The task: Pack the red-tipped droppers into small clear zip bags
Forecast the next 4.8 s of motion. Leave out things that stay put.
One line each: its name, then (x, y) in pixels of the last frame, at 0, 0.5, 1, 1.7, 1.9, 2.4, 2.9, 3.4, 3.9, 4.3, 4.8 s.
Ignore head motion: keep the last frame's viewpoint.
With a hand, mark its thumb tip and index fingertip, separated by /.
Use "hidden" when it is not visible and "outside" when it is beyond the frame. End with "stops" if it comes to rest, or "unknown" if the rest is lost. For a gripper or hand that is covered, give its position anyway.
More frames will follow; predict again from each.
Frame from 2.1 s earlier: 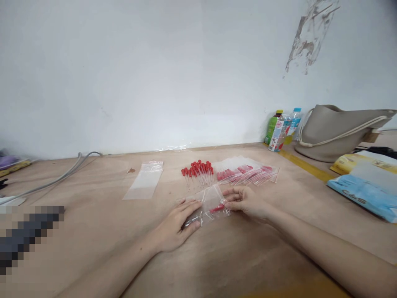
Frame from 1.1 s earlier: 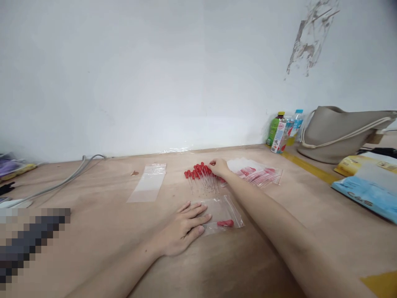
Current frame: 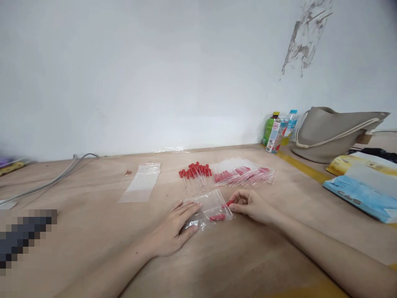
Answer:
red-tipped dropper: (225, 206) (214, 214) (212, 214) hidden hidden hidden hidden hidden hidden hidden hidden
red-tipped dropper: hidden hidden hidden hidden (209, 169) (236, 182) (222, 199) (210, 211) stops
red-tipped dropper: hidden hidden hidden hidden hidden hidden hidden hidden hidden (214, 170) (238, 186)
right hand: (229, 207)/(232, 203) (223, 218)/(220, 213) (222, 213)/(222, 212) (209, 166)/(209, 167) (207, 165)/(207, 168) (240, 164)/(241, 168) (229, 190)/(233, 191) (221, 207)/(219, 205) (217, 171)/(215, 172) (211, 169)/(212, 172) (245, 174)/(249, 176)

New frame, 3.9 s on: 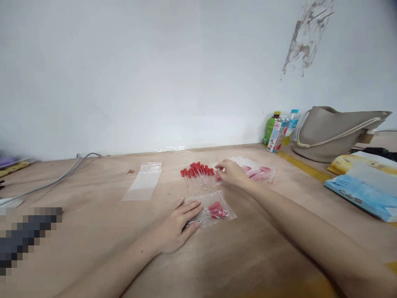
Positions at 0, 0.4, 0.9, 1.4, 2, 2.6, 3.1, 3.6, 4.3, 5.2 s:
red-tipped dropper: hidden (215, 169) (240, 184) (225, 195) (209, 205) (208, 205) (208, 205) (208, 205) hidden hidden
red-tipped dropper: hidden hidden hidden hidden hidden (211, 174) (216, 173) (236, 183) (212, 203) (207, 203)
right hand: (218, 169)/(216, 170) (212, 168)/(213, 170) (247, 172)/(250, 174) (231, 185)/(235, 187) (223, 201)/(220, 193) (210, 169)/(212, 171) (220, 162)/(220, 161) (240, 174)/(246, 176) (223, 204)/(216, 199) (217, 193)/(220, 197)

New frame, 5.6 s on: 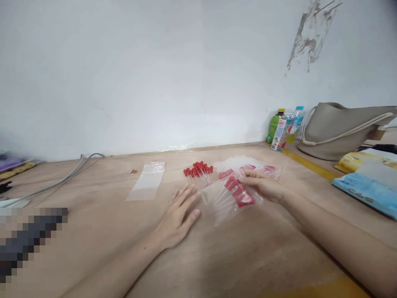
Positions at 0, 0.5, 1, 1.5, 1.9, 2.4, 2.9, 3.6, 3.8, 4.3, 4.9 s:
clear zip bag: (227, 197) (231, 169) (223, 170) stops
clear zip bag: (148, 180) (148, 180) (149, 179) (150, 179) (152, 178) (215, 206) (210, 206) (211, 205) (209, 206) (210, 205) (212, 204)
red-tipped dropper: hidden hidden hidden hidden (210, 169) (242, 176) (245, 183) (225, 196) (221, 204) (223, 196) (226, 196)
left hand: (197, 212)/(201, 194) (172, 190)/(167, 178) (160, 187)/(149, 179) (155, 189)/(155, 188) (149, 183)/(152, 183) (203, 229)/(210, 212) (198, 217)/(205, 210) (201, 221)/(205, 201) (202, 222)/(207, 203) stops
right hand: (238, 180)/(237, 180) (224, 168)/(228, 169) (221, 174)/(224, 175) (212, 168)/(212, 170) (208, 169)/(208, 168) (245, 167)/(249, 164) (248, 172)/(253, 171) (230, 197)/(233, 192) (230, 206)/(232, 202) (222, 197)/(228, 197) (227, 198)/(234, 191)

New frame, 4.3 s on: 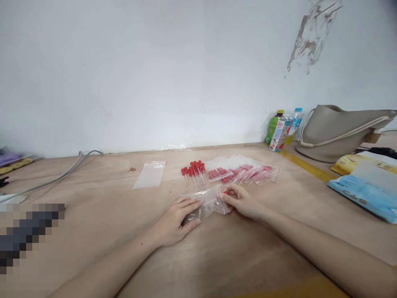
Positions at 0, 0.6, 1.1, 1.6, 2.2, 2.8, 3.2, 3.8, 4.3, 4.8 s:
clear zip bag: (207, 204) (209, 202) (207, 202) (206, 203) (202, 202) (205, 202) (207, 203) (212, 212) (209, 209) (209, 207)
red-tipped dropper: (220, 195) (223, 195) (218, 197) (218, 200) (211, 200) (214, 202) (209, 212) stops
red-tipped dropper: hidden hidden hidden hidden hidden hidden hidden (203, 170) (199, 164) (237, 182)
left hand: (200, 221)/(206, 203) (200, 221)/(205, 203) (200, 221)/(206, 204) (200, 221)/(205, 203) (200, 221)/(206, 204) (199, 221)/(204, 203) (198, 222)/(200, 203) (195, 219)/(193, 217) (194, 218)/(195, 206) (197, 218)/(202, 204)
right hand: (220, 196)/(226, 196) (224, 197)/(231, 190) (223, 198)/(221, 194) (226, 200)/(223, 200) (218, 202)/(215, 202) (224, 195)/(227, 199) (227, 193)/(230, 197) (203, 168)/(203, 167) (198, 163)/(200, 166) (232, 178)/(241, 169)

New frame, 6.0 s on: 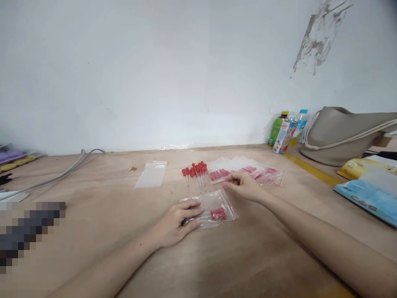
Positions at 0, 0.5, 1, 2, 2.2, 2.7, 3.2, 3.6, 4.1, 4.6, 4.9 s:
red-tipped dropper: hidden (207, 170) (237, 177) (210, 207) (210, 207) (210, 207) (210, 207) (210, 207) hidden hidden hidden
red-tipped dropper: hidden hidden hidden hidden hidden (204, 169) (244, 176) (225, 190) (208, 204) stops
red-tipped dropper: hidden hidden hidden hidden hidden hidden hidden hidden hidden (207, 170) (231, 163)
left hand: (200, 221)/(207, 209) (198, 222)/(207, 211) (198, 221)/(206, 209) (200, 221)/(206, 205) (200, 221)/(206, 207) (199, 221)/(206, 206) (200, 221)/(206, 207) (199, 221)/(203, 199) (200, 221)/(206, 202) stops
right hand: (224, 184)/(224, 186) (204, 166)/(206, 169) (240, 163)/(243, 161) (224, 189)/(224, 192) (215, 171)/(214, 173) (203, 164)/(203, 165) (247, 163)/(249, 162) (231, 183)/(236, 184) (224, 184)/(222, 187) (205, 172)/(206, 173) (229, 158)/(231, 156)

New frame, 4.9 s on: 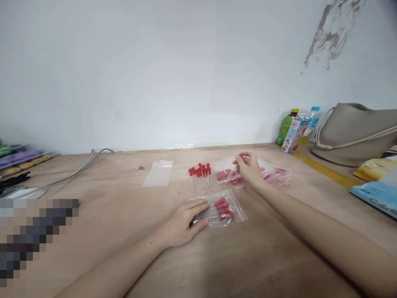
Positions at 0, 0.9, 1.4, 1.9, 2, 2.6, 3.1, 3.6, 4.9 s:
clear zip bag: (219, 209) (218, 209) (217, 209) (220, 213) (218, 215) (228, 165) (219, 175) stops
clear zip bag: (159, 174) (159, 174) (159, 174) (159, 174) (159, 174) (159, 172) (160, 172) (157, 166) (205, 214)
red-tipped dropper: (238, 163) (229, 192) (214, 200) (215, 205) hidden hidden hidden hidden hidden
red-tipped dropper: hidden hidden hidden hidden hidden hidden hidden (212, 157) (237, 192)
left hand: (207, 222)/(213, 204) (207, 221)/(212, 200) (207, 221)/(213, 200) (206, 216)/(210, 197) (200, 207)/(203, 193) (164, 182)/(159, 176) (160, 181)/(163, 183) (154, 176)/(158, 172) (194, 223)/(201, 206)
right hand: (236, 158)/(238, 156) (235, 188)/(238, 187) (224, 196)/(218, 201) (223, 198)/(225, 194) (225, 198)/(227, 195) (239, 158)/(244, 161) (215, 164)/(215, 165) (211, 155)/(212, 155) (246, 177)/(249, 178)

